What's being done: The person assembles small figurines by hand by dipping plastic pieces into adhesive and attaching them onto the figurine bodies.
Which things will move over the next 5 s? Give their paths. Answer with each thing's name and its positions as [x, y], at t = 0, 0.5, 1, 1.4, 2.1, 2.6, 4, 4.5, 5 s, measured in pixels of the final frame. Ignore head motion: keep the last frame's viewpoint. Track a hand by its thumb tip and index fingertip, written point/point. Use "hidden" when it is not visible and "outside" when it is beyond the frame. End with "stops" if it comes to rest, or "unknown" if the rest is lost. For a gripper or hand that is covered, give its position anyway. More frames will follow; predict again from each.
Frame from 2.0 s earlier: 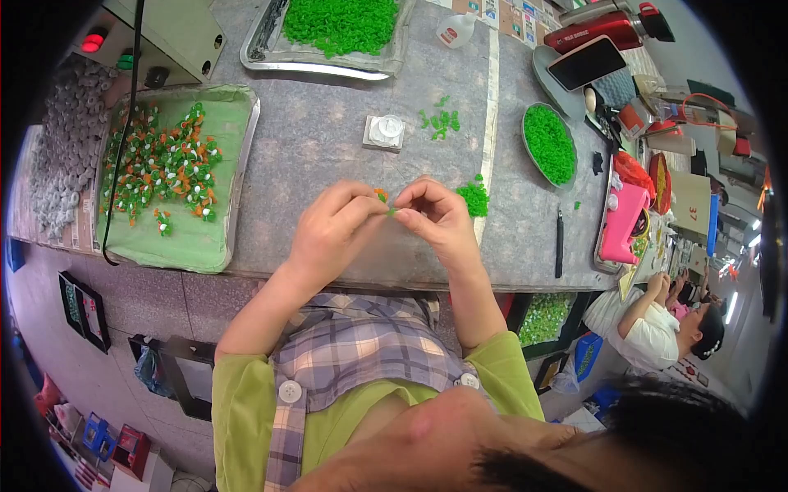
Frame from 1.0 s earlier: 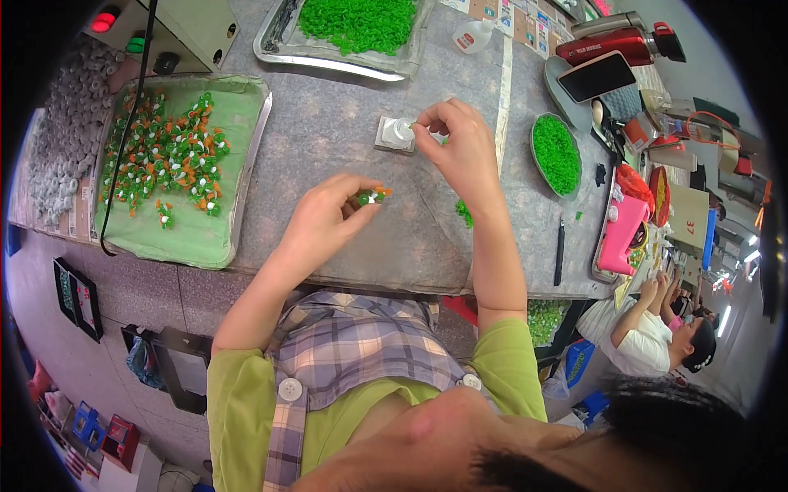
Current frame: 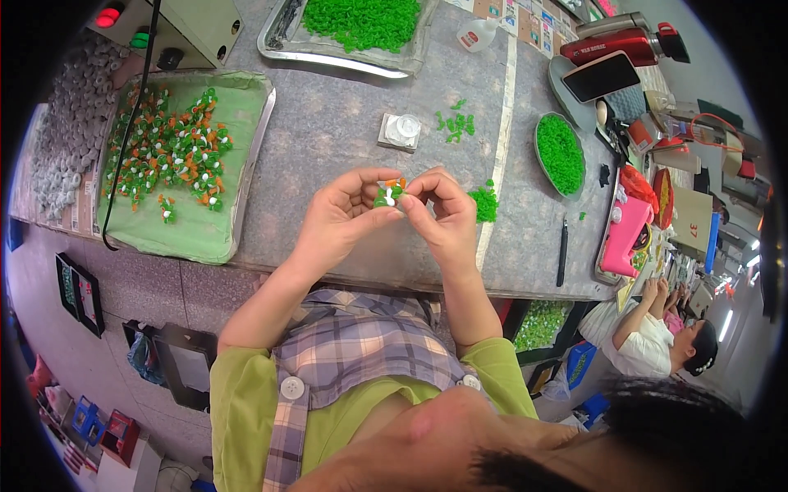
green, white and orange figurine: [389, 193] [391, 203] [397, 203] [398, 206] [396, 208] [169, 162] hidden hidden hidden
green, white and orange figurine: hidden hidden hidden hidden hidden hidden hidden [304, 177] [393, 209]
left hand: [398, 211]/[399, 173] [400, 224]/[398, 182] [393, 220]/[402, 185] [395, 222]/[404, 185] [395, 222]/[402, 189] [179, 166]/[160, 140] [142, 20]/[145, 11] [296, 163]/[299, 140] [384, 218]/[390, 194]
right hand: [401, 199]/[408, 194] [403, 208]/[413, 201] [409, 208]/[415, 204] [408, 207]/[415, 204] [406, 211]/[413, 210] [374, 201]/[379, 192] [358, 206]/[365, 206] [361, 211]/[367, 205] [413, 214]/[410, 201]

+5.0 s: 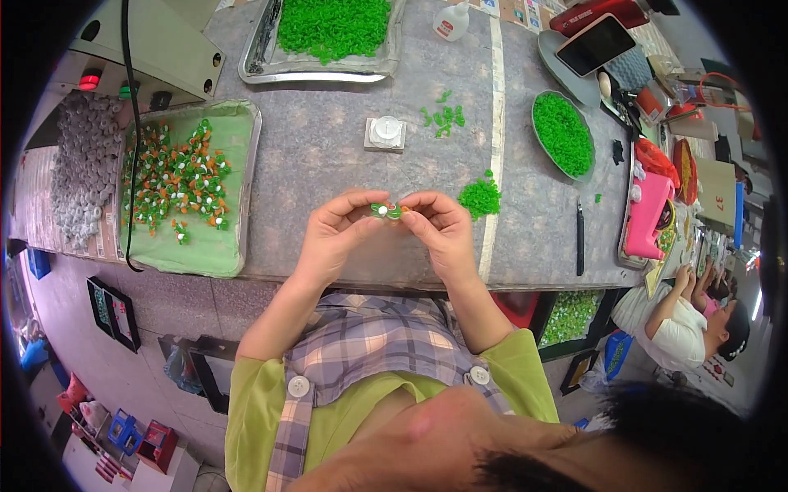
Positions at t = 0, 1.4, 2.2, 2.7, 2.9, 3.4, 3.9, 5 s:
green, white and orange figurine: [387, 212] [370, 206] [386, 206] [402, 210] [391, 210] hidden hidden hidden
small green plastic piece: hidden [472, 167] [460, 168] [419, 202] [393, 205] [393, 211] [389, 206] [390, 203]
left hand: [378, 221]/[382, 196] [358, 196]/[364, 198] [388, 210]/[388, 207] [393, 210]/[400, 207] [381, 210]/[394, 203] [387, 220]/[386, 212] [381, 212]/[381, 204] [380, 207]/[382, 199]
right hand: [407, 214]/[403, 201] [504, 166]/[508, 163] [468, 170]/[475, 163] [428, 202]/[433, 193] [394, 208]/[400, 199] [399, 212]/[398, 207] [396, 203]/[400, 204] [397, 202]/[397, 199]

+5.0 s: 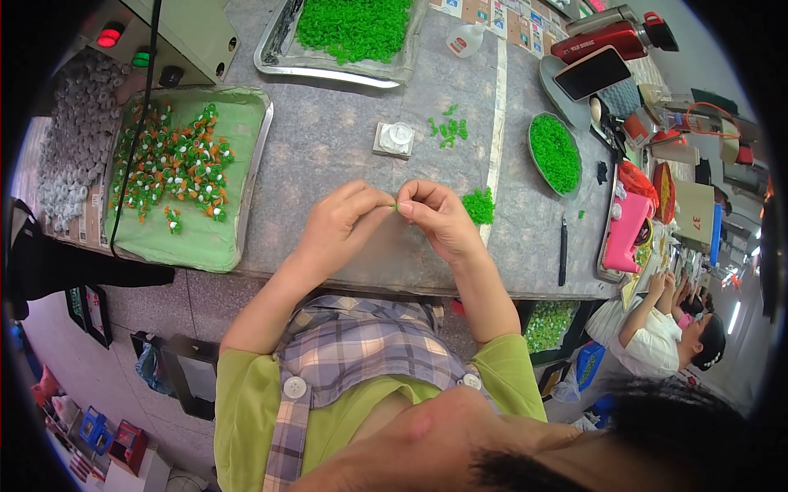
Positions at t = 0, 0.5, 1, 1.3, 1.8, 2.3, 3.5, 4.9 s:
green, white and orange figurine: hidden [358, 186] [368, 192] [375, 197] [382, 198] [384, 199] [390, 205] [396, 215]
small green plastic piece: [395, 207] [411, 133] [412, 135] [414, 156] [393, 205] hidden hidden hidden
left hand: [385, 211]/[387, 203] [355, 182]/[367, 164] [368, 196]/[373, 168] [375, 208]/[381, 175] [381, 206]/[384, 173] [388, 216]/[382, 173] [393, 224]/[392, 191] [396, 236]/[399, 194]
right hand: [402, 206]/[402, 204] [419, 133]/[421, 136] [418, 135]/[419, 138] [425, 157]/[424, 158] [401, 207]/[401, 202] [399, 205]/[398, 202] [402, 215]/[405, 214] [411, 220]/[412, 221]

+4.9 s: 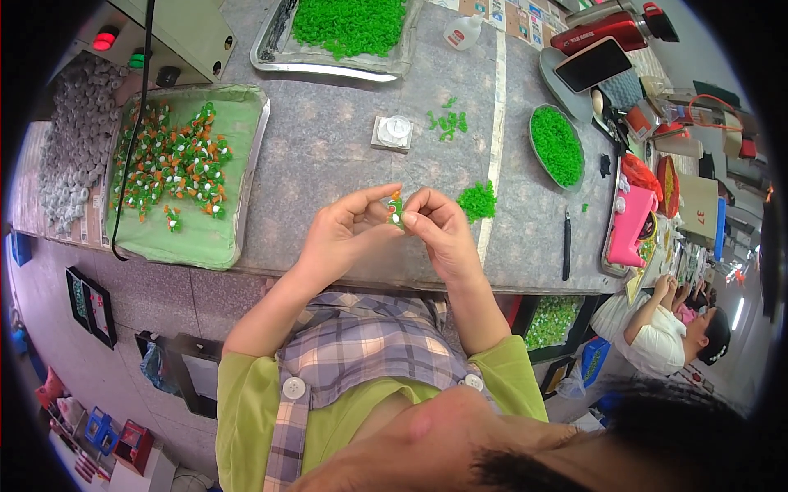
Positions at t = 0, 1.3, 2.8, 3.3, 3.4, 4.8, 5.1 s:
green, white and orange figurine: [395, 209] [380, 198] hidden [365, 178] [363, 177] [394, 197] [393, 200]
small green plastic piece: hidden [449, 129] hidden [406, 123] [405, 123] [404, 202] [403, 204]
left hand: [395, 231]/[398, 188] [372, 197]/[375, 183] [388, 216]/[390, 206] [359, 189]/[355, 180] [358, 188]/[355, 180] [397, 218]/[386, 186] [398, 222]/[386, 190]
right hand: [410, 214]/[411, 215] [457, 132]/[460, 129] [402, 215]/[408, 209] [414, 126]/[421, 123] [413, 126]/[420, 123] [403, 205]/[412, 199] [405, 207]/[413, 202]

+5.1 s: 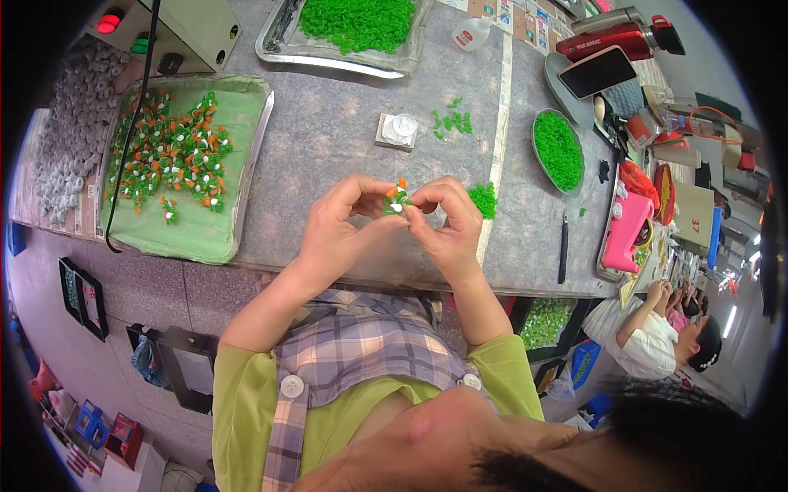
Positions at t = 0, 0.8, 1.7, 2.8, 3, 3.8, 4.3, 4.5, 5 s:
green, white and orange figurine: hidden hidden hidden hidden hidden hidden [241, 176] [372, 194] [409, 203]
left hand: [401, 220]/[390, 188] [395, 218]/[396, 197] [402, 216]/[401, 196] [148, 54]/[149, 42] outside [128, 46]/[131, 31] [245, 177]/[240, 150] [373, 199]/[374, 185] [402, 191]/[418, 189]
right hand: [408, 205]/[417, 201] [408, 215]/[419, 213] [413, 215]/[424, 216] [358, 213]/[363, 211] [360, 212]/[367, 211] [354, 216]/[359, 214] [499, 167]/[500, 166] [494, 182]/[497, 179] [481, 187]/[487, 187]

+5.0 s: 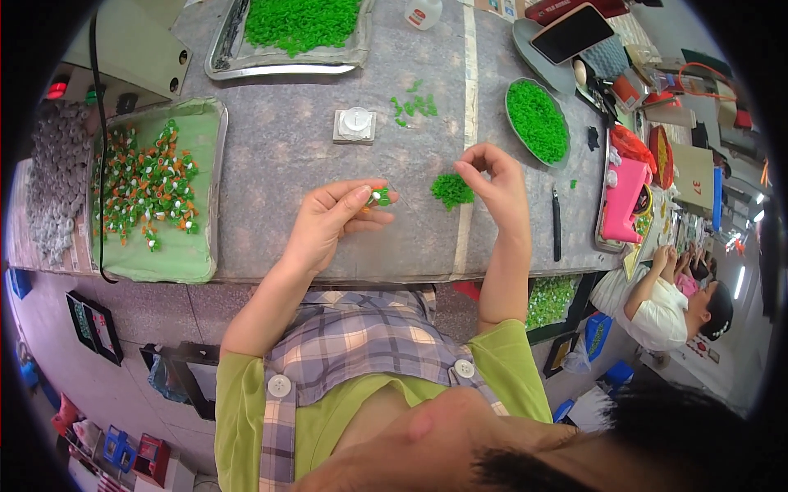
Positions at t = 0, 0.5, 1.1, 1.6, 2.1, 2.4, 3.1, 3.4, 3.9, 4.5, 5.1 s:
green, white and orange figurine: [376, 198] [363, 206] [352, 202] [343, 198] [333, 179] [336, 178] [345, 183] [350, 187] [356, 187] [361, 189] [363, 193]
small green plastic piece: [456, 169] [380, 201] [378, 211] [380, 117] [373, 117] [374, 118] [353, 179] [368, 187] [364, 190] hidden hidden
left hand: [365, 187]/[384, 182] [373, 210]/[375, 194] [366, 216]/[367, 207] [347, 209]/[347, 193] [332, 198]/[329, 171] [342, 201]/[328, 163] [349, 204]/[348, 160] [342, 199]/[349, 171] [347, 201]/[346, 169] [354, 204]/[354, 177] [362, 209]/[361, 170]
right hand: [454, 170]/[461, 169] [386, 197]/[390, 193] [385, 209]/[387, 206] [388, 119]/[390, 122] [382, 115]/[385, 120] [381, 116]/[384, 121] [362, 175]/[363, 173] [372, 190]/[374, 187] [372, 189]/[371, 190] [372, 198]/[375, 195] [375, 198]/[377, 195]

